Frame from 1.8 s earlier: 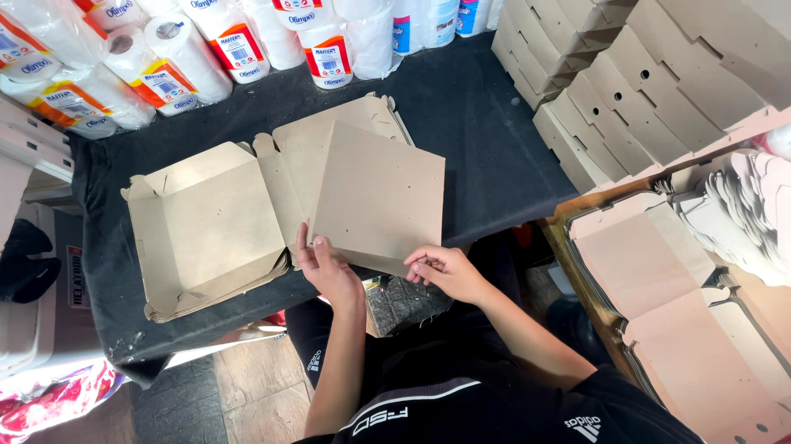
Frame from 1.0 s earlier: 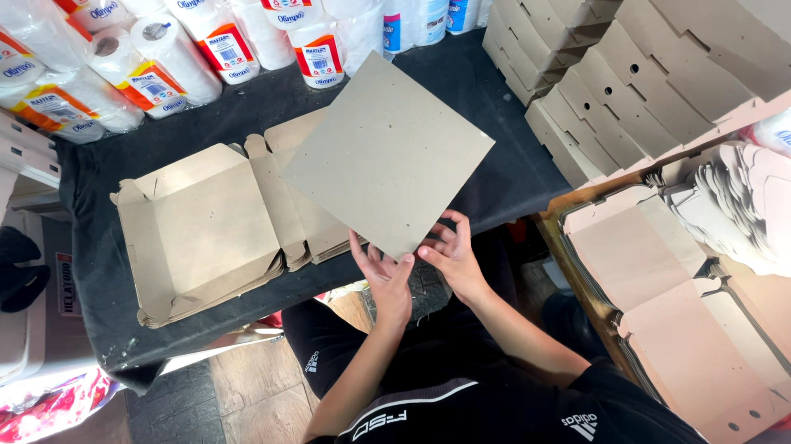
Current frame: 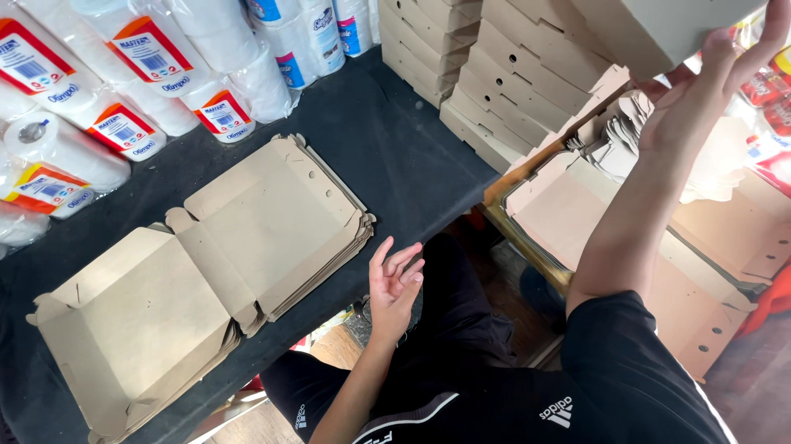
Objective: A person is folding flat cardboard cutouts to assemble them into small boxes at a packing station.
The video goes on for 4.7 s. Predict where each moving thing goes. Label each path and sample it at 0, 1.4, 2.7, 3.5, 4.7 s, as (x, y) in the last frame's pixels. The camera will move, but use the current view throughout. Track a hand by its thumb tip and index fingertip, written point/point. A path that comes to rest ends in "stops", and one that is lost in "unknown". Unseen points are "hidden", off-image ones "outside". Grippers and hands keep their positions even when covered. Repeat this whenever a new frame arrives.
foldable brown cardboard box cutout: (216, 271) (216, 271) (210, 266) (223, 280) (229, 284)
left hand: (418, 275)/(391, 239) (379, 264)/(378, 256) (310, 235)/(309, 236) (331, 260)/(330, 258) (350, 264)/(349, 264)
right hand: (722, 33)/outside (511, 120)/(518, 105) (346, 217)/(347, 192) (356, 230)/(359, 211) (367, 234)/(369, 230)

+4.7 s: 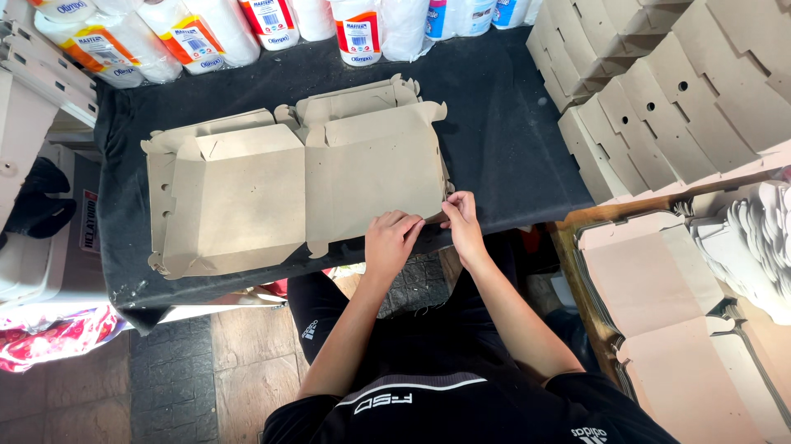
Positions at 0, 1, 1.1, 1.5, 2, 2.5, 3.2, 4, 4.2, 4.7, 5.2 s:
foldable brown cardboard box cutout: (309, 191) (316, 199) (314, 203) (309, 206) (308, 206) (313, 203) (343, 191) (364, 182) (363, 179) (361, 169) (356, 168)
left hand: (422, 222)/(420, 222) (396, 247)/(394, 251) (391, 252)/(389, 257) (387, 256)/(384, 260) (387, 252)/(384, 256) (389, 256)/(384, 252) (382, 239)/(382, 238) (400, 235)/(405, 221) (386, 247)/(394, 212) (383, 222)/(384, 211) (389, 214)/(379, 213)
right hand: (446, 203)/(449, 200) (475, 129)/(459, 121) (463, 117)/(446, 113) (440, 128)/(428, 122) (430, 150)/(422, 135) (448, 142)/(442, 136) (490, 165)/(474, 169) (429, 218)/(434, 197) (426, 206)/(440, 183) (410, 204)/(435, 166) (389, 221)/(408, 180)

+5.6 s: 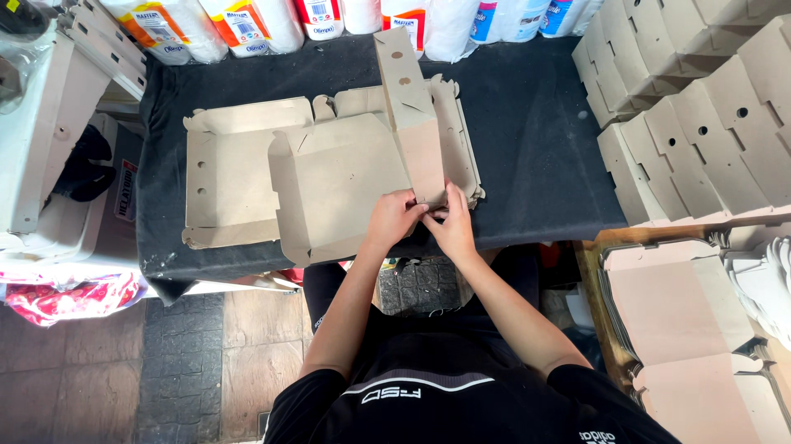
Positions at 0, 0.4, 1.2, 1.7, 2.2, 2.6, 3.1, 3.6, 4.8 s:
foldable brown cardboard box cutout: (389, 166) (388, 168) (388, 171) (385, 175) (389, 186) (390, 196) (394, 201) (387, 206) (365, 199)
left hand: (429, 208)/(417, 208) (430, 201)/(425, 198) (432, 206)/(426, 205) (430, 206)/(433, 201) (426, 236)/(437, 232) (439, 254)/(441, 241) (374, 172)/(377, 152) (324, 165)/(335, 163) (336, 141)/(339, 132)
right hand: (421, 215)/(447, 179) (425, 213)/(450, 177) (431, 208)/(450, 183) (427, 223)/(438, 195) (541, 172)/(517, 166) (516, 182)/(524, 155) (517, 221)/(536, 156) (512, 256)/(526, 187) (508, 214)/(507, 175)

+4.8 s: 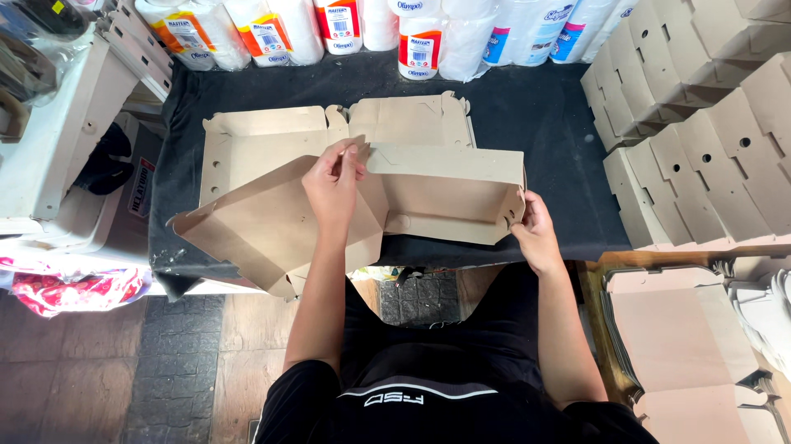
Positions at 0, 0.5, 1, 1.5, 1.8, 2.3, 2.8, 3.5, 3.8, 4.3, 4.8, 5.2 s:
foldable brown cardboard box cutout: (374, 207) (374, 209) (374, 212) (376, 207) (376, 210) (377, 207) (380, 185) (390, 178) (395, 177) (423, 176) (450, 181) (457, 184)
left hand: (350, 149)/(354, 141) (357, 179)/(379, 160) (368, 168)/(362, 150) (383, 169)/(380, 153) (397, 204)/(403, 185) (368, 217)/(370, 201) (313, 224)/(298, 210) (273, 221)/(260, 211) (281, 224)/(271, 194) (373, 252)/(331, 201) (421, 270)/(388, 212) (430, 273)/(400, 216)
right hand: (513, 230)/(514, 192) (512, 231)/(516, 192) (503, 236)/(510, 196) (502, 231)/(513, 193) (498, 212)/(509, 189) (503, 205)/(506, 204) (511, 201)/(516, 199) (510, 202)/(517, 200) (500, 202)/(518, 195) (525, 198)/(557, 177) (491, 197)/(511, 154) (488, 195)/(479, 162)

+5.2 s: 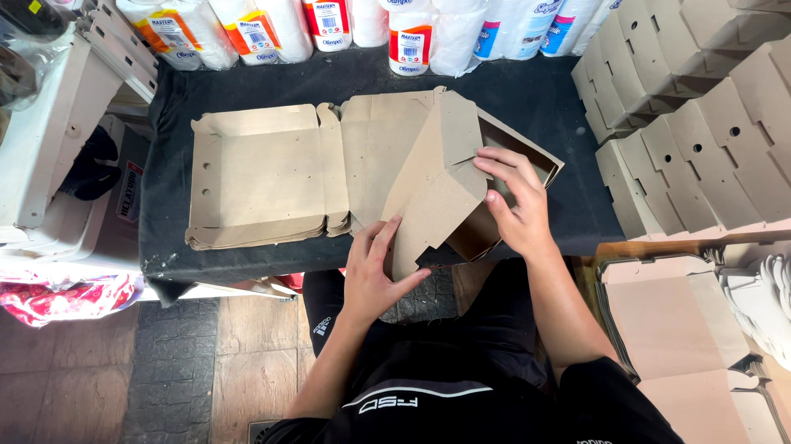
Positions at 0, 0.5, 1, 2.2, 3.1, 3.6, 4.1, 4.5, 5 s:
foldable brown cardboard box cutout: (455, 181) (457, 183) (458, 182) (461, 183) (472, 179) (480, 181) (476, 182) (458, 179) (458, 180)
left hand: (430, 272)/(398, 216) (422, 272)/(401, 221) (424, 271)/(404, 224) (432, 275)/(414, 229) (434, 271)/(418, 225) (428, 249)/(410, 215) (430, 256)/(431, 225) (432, 253)/(418, 211) (441, 256)/(425, 205)
right hand: (487, 192)/(476, 159) (486, 180)/(483, 172) (482, 221)/(485, 180) (493, 201)/(493, 187) (485, 199)/(533, 153) (436, 245)/(456, 204) (443, 244)/(451, 208) (470, 236)/(465, 205) (474, 228)/(474, 202)

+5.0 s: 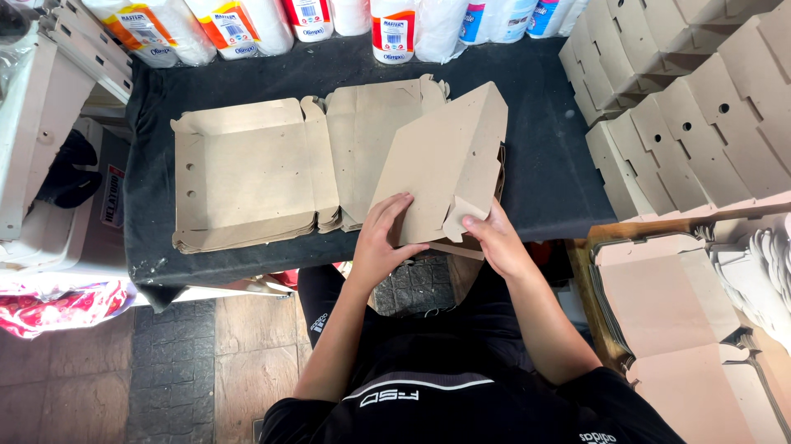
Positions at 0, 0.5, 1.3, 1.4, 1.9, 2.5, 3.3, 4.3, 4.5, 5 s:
left hand: (431, 247)/(412, 196) (428, 238)/(414, 200) (422, 234)/(404, 200) (422, 232)/(401, 199) (423, 231)/(400, 198) (421, 228)/(395, 200) (421, 228)/(394, 199) (416, 224)/(389, 196) (416, 225)/(390, 195) (404, 222)/(369, 194)
right hand: (463, 218)/(462, 191) (458, 218)/(460, 212) (462, 225)/(459, 215) (479, 217)/(480, 214) (458, 214)/(464, 206) (447, 217)/(458, 208) (442, 210)/(456, 205) (436, 212)/(451, 205) (442, 210)/(459, 196) (489, 209)/(502, 198)

